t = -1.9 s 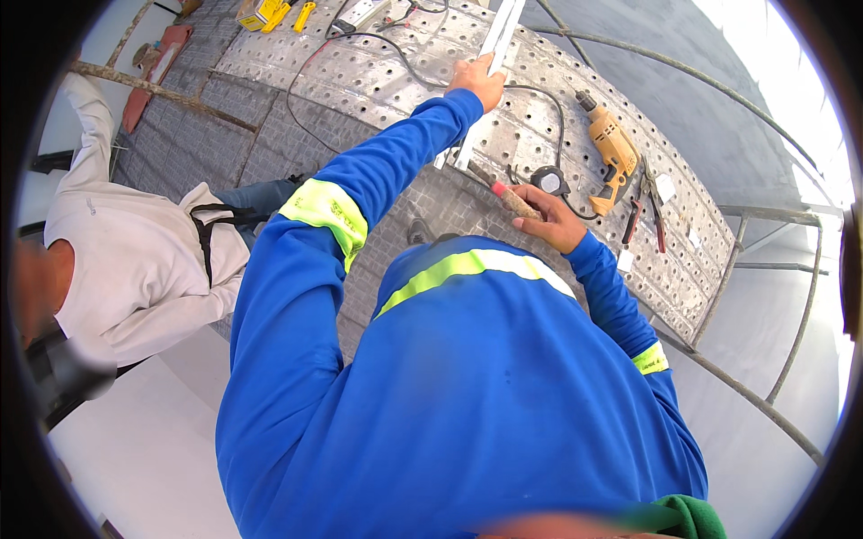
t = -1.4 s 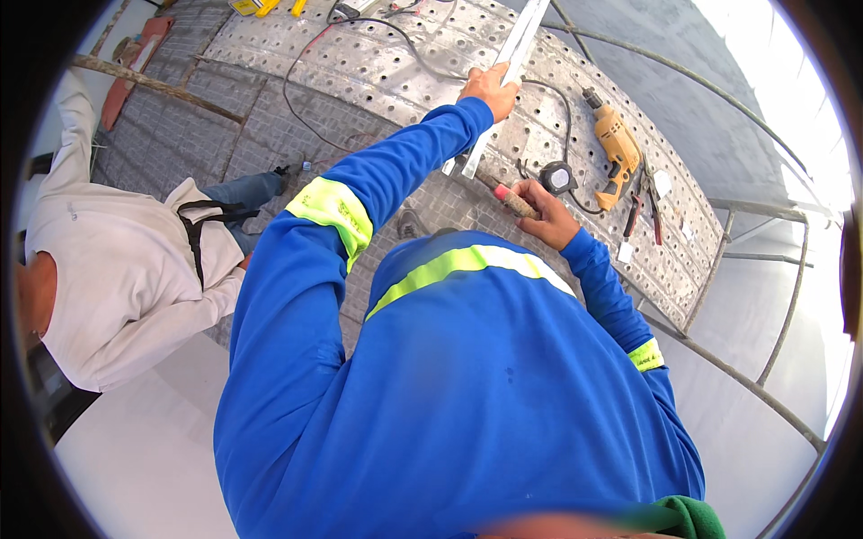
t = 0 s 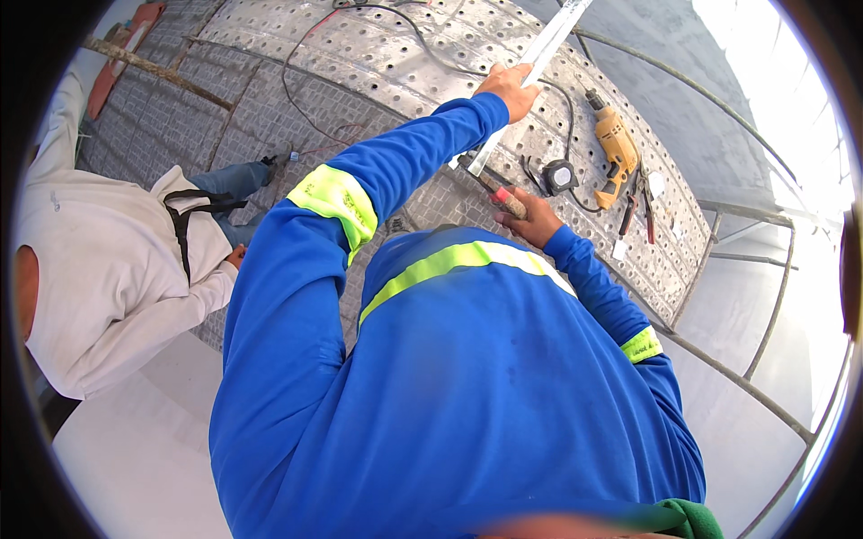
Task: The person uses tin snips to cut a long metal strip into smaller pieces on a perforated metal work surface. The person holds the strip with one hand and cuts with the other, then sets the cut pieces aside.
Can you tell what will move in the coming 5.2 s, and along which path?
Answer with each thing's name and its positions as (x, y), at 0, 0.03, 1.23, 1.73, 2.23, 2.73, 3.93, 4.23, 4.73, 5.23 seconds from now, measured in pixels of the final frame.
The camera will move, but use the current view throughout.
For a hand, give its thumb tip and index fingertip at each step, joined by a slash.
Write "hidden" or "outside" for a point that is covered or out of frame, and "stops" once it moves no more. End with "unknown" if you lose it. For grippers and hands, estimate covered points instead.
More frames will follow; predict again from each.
long silver metal channel strip: (529, 70) (528, 66) (529, 66) (528, 66) (522, 59) (505, 68) (522, 109) (526, 107) stops
plier-style snips with worn red and tan handles: (500, 194) (500, 189) (499, 192) (506, 185) (521, 193) (535, 203) (493, 225) (494, 224) (496, 220) (498, 213)
left hand: (534, 84)/(520, 62) (535, 82)/(521, 59) (536, 79)/(522, 58) (537, 77)/(526, 60) (534, 64)/(526, 47) (503, 103)/(471, 63) (525, 138)/(519, 95) (527, 135)/(518, 95) stops
right hand: (499, 213)/(498, 195) (499, 211)/(499, 192) (498, 215)/(501, 192) (502, 206)/(505, 187) (517, 218)/(516, 192) (529, 221)/(527, 203) (487, 244)/(490, 218) (491, 243)/(492, 219) (491, 239)/(494, 214) (494, 233)/(498, 211)

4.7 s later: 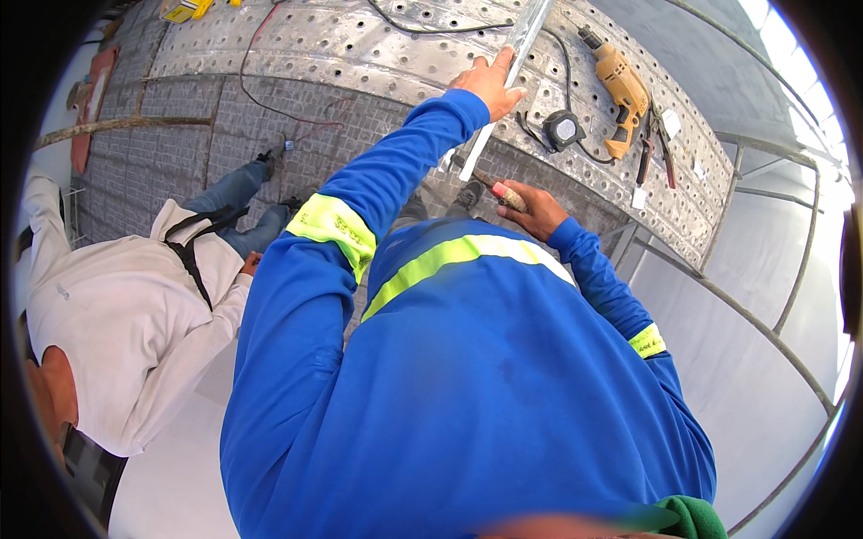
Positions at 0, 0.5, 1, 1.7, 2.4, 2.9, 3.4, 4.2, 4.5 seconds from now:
plier-style snips with worn red and tan handles: (500, 190) (502, 181) (501, 185) (499, 180) (498, 168) (498, 168) (492, 169) stops
left hand: (518, 92)/(501, 50) (520, 88)/(500, 46) (520, 83)/(499, 42) (514, 78)/(493, 42) (515, 72)/(496, 33) (509, 69)/(493, 40) stops
right hand: (498, 211)/(498, 183) (501, 205)/(502, 178) (505, 208)/(498, 180) (500, 205)/(496, 174) (498, 192)/(498, 167) (493, 193)/(499, 172) (489, 191)/(499, 178) (497, 198)/(492, 173) (490, 197)/(492, 176)

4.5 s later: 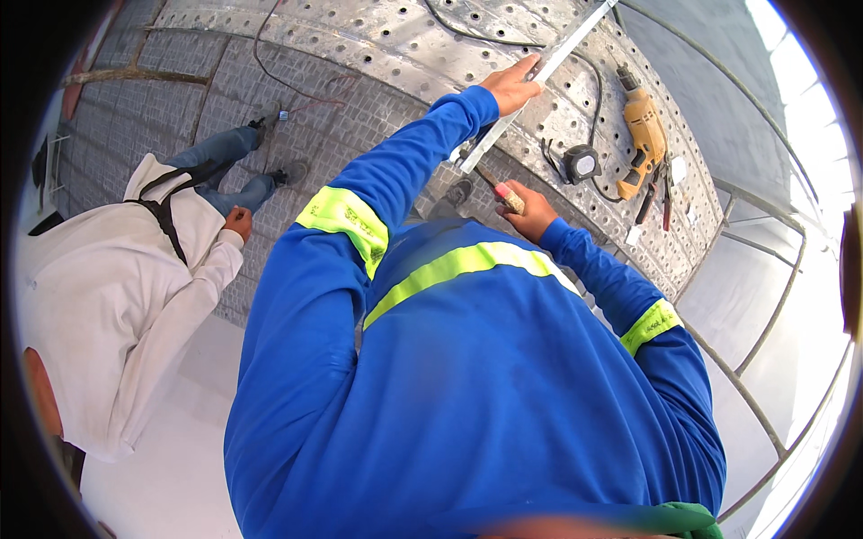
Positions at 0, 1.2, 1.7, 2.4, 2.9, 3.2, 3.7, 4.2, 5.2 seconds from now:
long silver metal channel strip: (543, 69) (554, 64) (546, 63) (526, 69) (517, 67) (520, 67) (527, 64) (565, 68) (650, 164)
plier-style snips with worn red and tan handles: (502, 190) (507, 192) (503, 190) (492, 194) (494, 189) (490, 191) (495, 193) (519, 207) (583, 308)
left hand: (542, 88)/(535, 55) (553, 80)/(543, 52) (551, 73)/(541, 47) (537, 68)/(537, 48) (526, 69)/(526, 49) (530, 69)/(528, 51) (535, 70)/(533, 51) (544, 77)/(555, 40) (640, 206)/(653, 198)
right hand: (495, 212)/(500, 192) (501, 214)/(503, 196) (501, 214)/(495, 185) (484, 218)/(483, 193) (487, 216)/(487, 182) (484, 219)/(485, 196) (492, 221)/(491, 193) (517, 229)/(516, 204) (573, 316)/(573, 302)

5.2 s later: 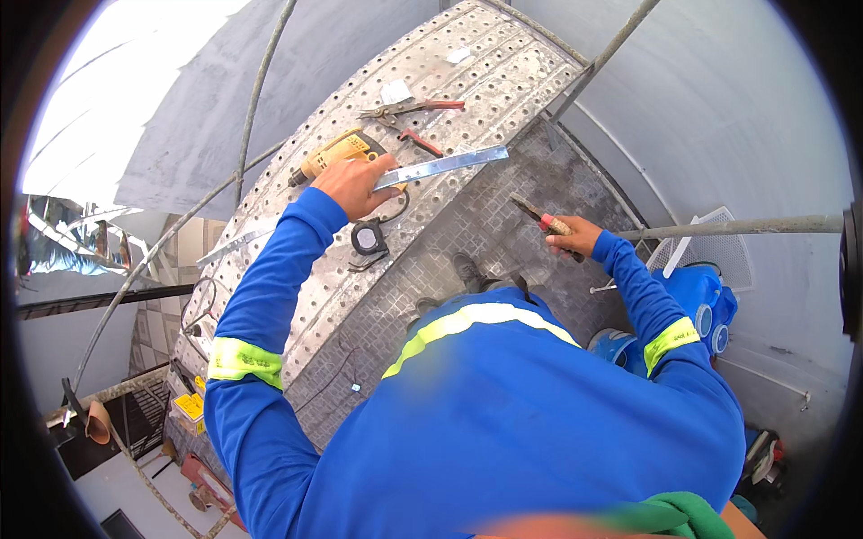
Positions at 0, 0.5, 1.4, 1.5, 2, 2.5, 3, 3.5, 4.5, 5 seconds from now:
long silver metal channel strip: (344, 191) (395, 206) (407, 216) (407, 216) (405, 209) (405, 204) stops
plier-style snips with worn red and tan handles: (546, 221) (517, 219) (511, 219) (511, 218) (506, 212) (500, 208) stops
left hand: (392, 192)/(387, 172) (411, 225)/(397, 191) (418, 234)/(409, 208) (419, 233)/(408, 208) (415, 229)/(408, 195) (414, 218)/(399, 194) (411, 217)/(397, 192) (409, 216)/(394, 195) (411, 215)/(400, 193) (412, 218)/(404, 198)
right hand: (547, 241)/(541, 230) (506, 244)/(511, 220) (497, 246)/(506, 203) (495, 244)/(504, 201) (491, 238)/(499, 196) (493, 228)/(497, 193) (494, 220)/(505, 179) (492, 221)/(500, 175) (494, 227)/(507, 192) (494, 236)/(504, 211)

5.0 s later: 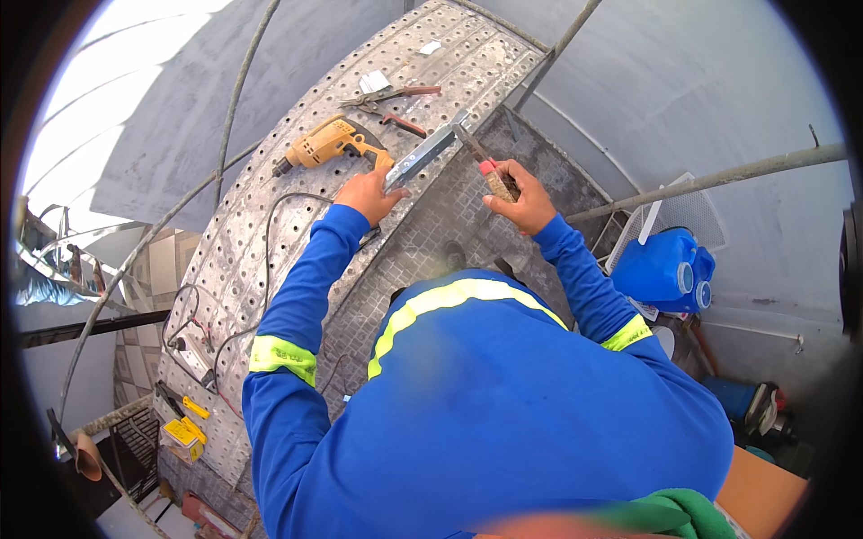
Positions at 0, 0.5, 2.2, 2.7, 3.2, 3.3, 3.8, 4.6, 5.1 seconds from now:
long silver metal channel strip: (392, 179) (391, 177) (386, 169) (363, 170) (316, 176) (305, 180) (255, 194) (280, 209) (265, 218)
plier-style snips with worn red and tan handles: (488, 166) (487, 162) (474, 139) (466, 147) (482, 144) (479, 131) (402, 150) (402, 138) (393, 154)
left hand: (402, 193)/(391, 177) (401, 189)/(387, 175) (393, 181)/(377, 166) (374, 178)/(356, 166) (342, 200)/(300, 172) (333, 202)/(284, 173) (289, 198)/(229, 199) (294, 195)/(260, 210) (294, 212)/(269, 216)
right hand: (487, 198)/(492, 176) (491, 188)/(495, 169) (486, 171)/(486, 150) (473, 184)/(476, 159) (496, 189)/(475, 150) (492, 179)/(467, 143) (469, 189)/(388, 154) (430, 178)/(396, 154) (435, 201)/(388, 179)

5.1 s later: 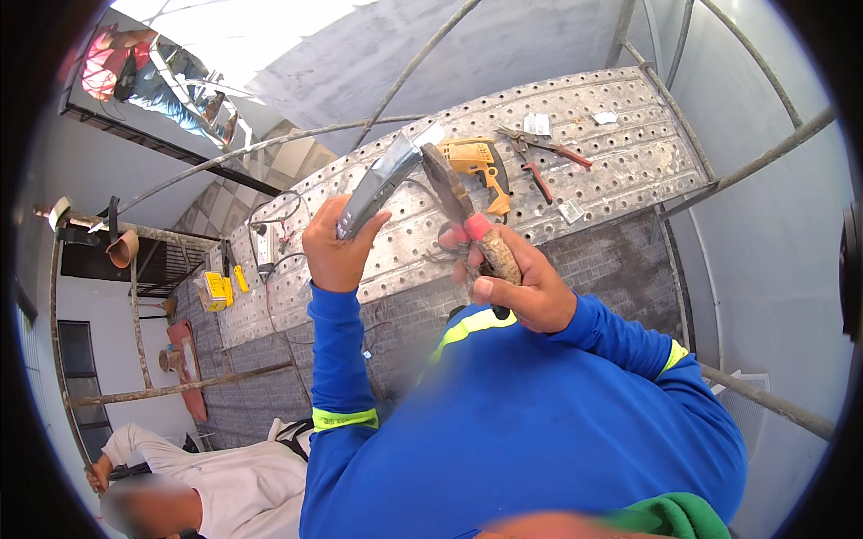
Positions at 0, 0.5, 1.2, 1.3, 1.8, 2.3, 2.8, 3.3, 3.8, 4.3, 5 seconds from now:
long silver metal channel strip: (361, 206) (367, 209) (333, 204) (332, 203) (343, 192) (366, 180) (381, 168) (379, 172) (380, 190) (386, 196) (389, 200)
plier-style snips with worn red and tan handles: (473, 226) (476, 219) (514, 160) (505, 150) (476, 169) (483, 175) (488, 157) (479, 162) (479, 183) (479, 192) (484, 197)
left hand: (386, 215)/(365, 206) (390, 215)/(373, 206) (364, 214)/(346, 197) (361, 212)/(344, 197) (371, 204)/(350, 187) (390, 186)/(373, 167) (401, 176)/(389, 161) (397, 186)/(383, 165) (396, 212)/(379, 180) (399, 220)/(384, 192) (402, 225)/(391, 197)
right hand: (478, 286)/(460, 242) (478, 277)/(466, 247) (511, 213)/(520, 177) (507, 201)/(517, 163) (483, 214)/(485, 186) (492, 220)/(484, 193) (494, 195)/(488, 168) (481, 199)/(479, 170) (470, 224)/(465, 176) (470, 215)/(474, 177) (477, 230)/(482, 170)

